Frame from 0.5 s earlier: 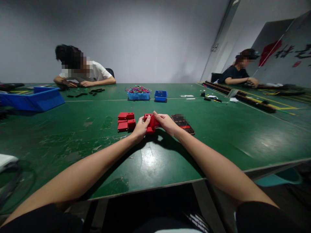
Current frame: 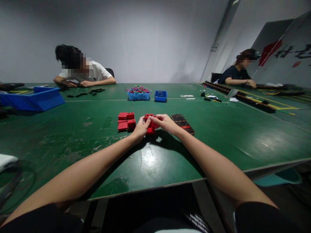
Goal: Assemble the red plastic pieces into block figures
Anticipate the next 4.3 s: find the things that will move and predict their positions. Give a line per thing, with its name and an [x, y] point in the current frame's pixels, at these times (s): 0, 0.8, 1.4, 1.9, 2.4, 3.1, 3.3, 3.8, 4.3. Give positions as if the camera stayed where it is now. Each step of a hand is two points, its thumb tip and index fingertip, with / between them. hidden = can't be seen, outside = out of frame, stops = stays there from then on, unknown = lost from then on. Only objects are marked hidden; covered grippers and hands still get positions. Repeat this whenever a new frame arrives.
left hand: [151, 117]/[150, 117] [149, 113]/[151, 117] [150, 115]/[151, 117] [150, 115]/[150, 117] [151, 116]/[150, 117] [150, 116]/[151, 117] [150, 115]/[150, 116] [151, 114]/[155, 119] [153, 115]/[156, 117]
right hand: [151, 118]/[152, 124] [154, 111]/[154, 118] [153, 113]/[153, 122] [152, 114]/[154, 122] [151, 114]/[155, 122] [152, 118]/[155, 123] [152, 118]/[155, 123] [152, 120]/[157, 122] [152, 123]/[157, 123]

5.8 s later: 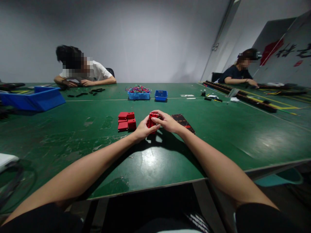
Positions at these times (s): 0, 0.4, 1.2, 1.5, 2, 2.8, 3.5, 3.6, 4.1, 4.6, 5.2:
red plastic block assembly: [153, 124] [153, 124] [152, 123] [153, 126] [153, 126] [152, 126] [152, 127] [151, 127] [151, 128] [150, 131] [151, 132]
small red plastic piece: [154, 122] [154, 122] [153, 121] [154, 122] [154, 124] [154, 124] [153, 125] [153, 125] [153, 126] [152, 130] [153, 129]
flat red plastic block with pegs: [123, 116] [123, 116] [123, 116] [123, 116] [124, 116] [125, 116] [123, 109] [123, 108] [138, 117] [144, 121] [146, 123]
left hand: [161, 125]/[158, 117] [161, 126]/[158, 117] [161, 126]/[152, 114] [154, 119]/[150, 108] [125, 105]/[125, 107] [127, 113]/[123, 115] unknown
right hand: [152, 119]/[150, 115] [152, 119]/[149, 115] [153, 118]/[150, 115] [152, 120]/[149, 115] [152, 121]/[150, 116] [152, 121]/[149, 116] [151, 122]/[149, 116] [151, 122]/[149, 116] [150, 124]/[149, 114] [150, 128]/[147, 121] [152, 133]/[145, 122]

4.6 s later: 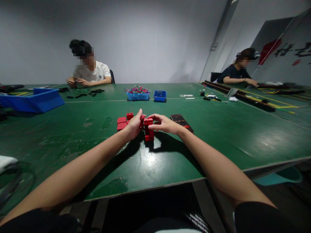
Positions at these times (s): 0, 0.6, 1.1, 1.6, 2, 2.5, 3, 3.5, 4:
flat red plastic block with pegs: [142, 121] [144, 123] [142, 125] [144, 125] [148, 122] [153, 119] [157, 117] stops
left hand: [142, 110]/[147, 117] [142, 111]/[151, 118] [139, 113]/[149, 119] [144, 115]/[153, 120] [147, 114]/[154, 119] [152, 116]/[153, 118] [149, 117]/[147, 119] [149, 117]/[146, 117] [146, 116]/[145, 115]
right hand: [148, 128]/[146, 121] [150, 133]/[143, 122] [149, 134]/[145, 124] [149, 124]/[149, 123] [149, 124]/[147, 123] [152, 114]/[152, 124] [158, 117]/[157, 115] [160, 114]/[160, 112] [155, 116]/[158, 111]

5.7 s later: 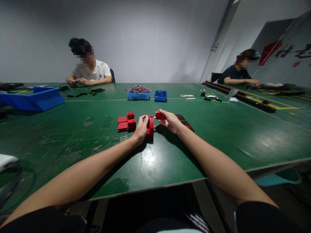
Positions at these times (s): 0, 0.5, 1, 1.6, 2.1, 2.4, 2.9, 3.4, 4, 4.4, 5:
right hand: [159, 110]/[158, 113] [158, 114]/[158, 113] [160, 110]/[159, 113] [166, 106]/[161, 113] [162, 106]/[160, 114] [162, 110]/[160, 113] [158, 112]/[158, 113] [161, 106]/[158, 115] [165, 107]/[161, 116] [165, 110]/[160, 115] [171, 104]/[161, 114]

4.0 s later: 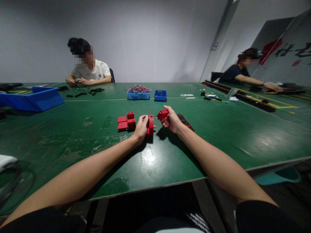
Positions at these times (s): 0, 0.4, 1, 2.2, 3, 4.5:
right hand: [164, 107]/[161, 116] [165, 110]/[160, 115] [171, 104]/[161, 114] [156, 114]/[165, 107] [154, 119]/[160, 112] [155, 116]/[158, 108]

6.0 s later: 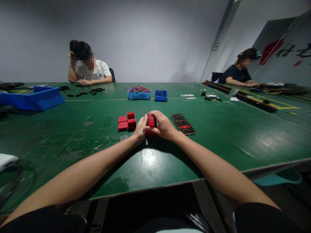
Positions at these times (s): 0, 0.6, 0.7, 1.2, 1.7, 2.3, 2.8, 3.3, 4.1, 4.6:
left hand: [147, 114]/[151, 118] [146, 113]/[150, 118] [147, 113]/[150, 118] [148, 114]/[151, 118] [149, 112]/[154, 119] [151, 115]/[152, 117] [150, 117]/[151, 117] [151, 117]/[152, 116] [153, 119]/[153, 116] [153, 120]/[152, 116]

